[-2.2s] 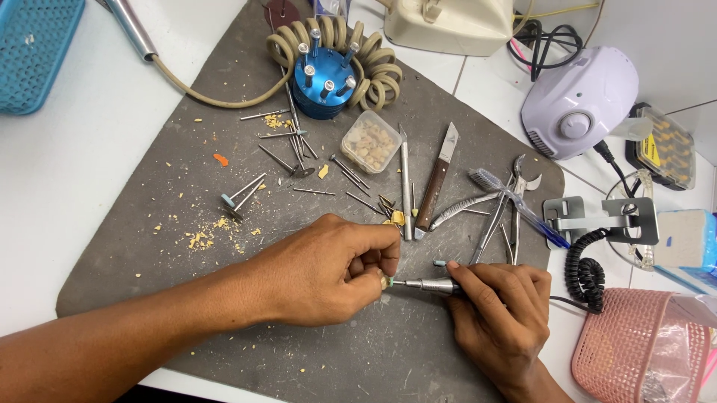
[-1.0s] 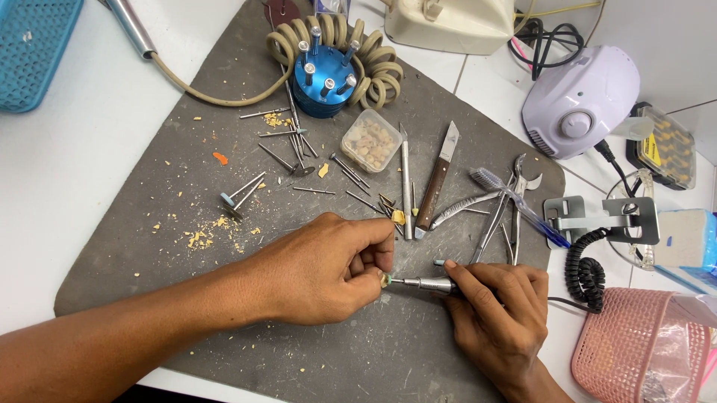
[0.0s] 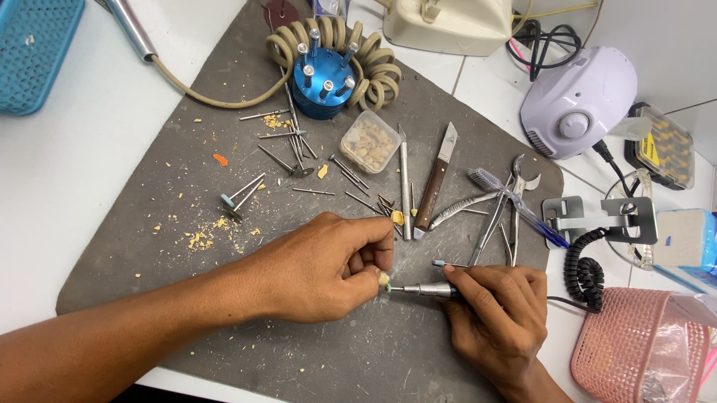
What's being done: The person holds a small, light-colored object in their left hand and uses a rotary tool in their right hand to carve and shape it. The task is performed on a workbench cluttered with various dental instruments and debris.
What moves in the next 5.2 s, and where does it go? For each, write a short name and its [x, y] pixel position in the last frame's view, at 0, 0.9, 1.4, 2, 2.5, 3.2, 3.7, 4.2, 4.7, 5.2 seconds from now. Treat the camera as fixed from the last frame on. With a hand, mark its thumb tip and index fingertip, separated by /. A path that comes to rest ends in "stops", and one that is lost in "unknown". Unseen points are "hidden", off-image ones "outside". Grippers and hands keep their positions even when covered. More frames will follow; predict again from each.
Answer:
small ivory dental crown: [383, 279] [383, 271] [397, 276] [401, 275] stops
silver rotary handpiece: [441, 290] [457, 292] [455, 290] [455, 288] [455, 288] [457, 285] [456, 285] [456, 285] [455, 286] [452, 291]
left hand: [371, 276]/[380, 276] [387, 269]/[403, 273] [396, 285]/[405, 276] [397, 287]/[395, 278] [398, 286]/[399, 279] stops
right hand: [452, 278]/[448, 270] [468, 280]/[466, 270] [468, 278]/[466, 270] [469, 275]/[467, 267] [466, 275]/[466, 267] [467, 274]/[470, 265] [468, 275]/[469, 265] [468, 273]/[467, 264] [468, 275]/[466, 265] [464, 275]/[463, 270]

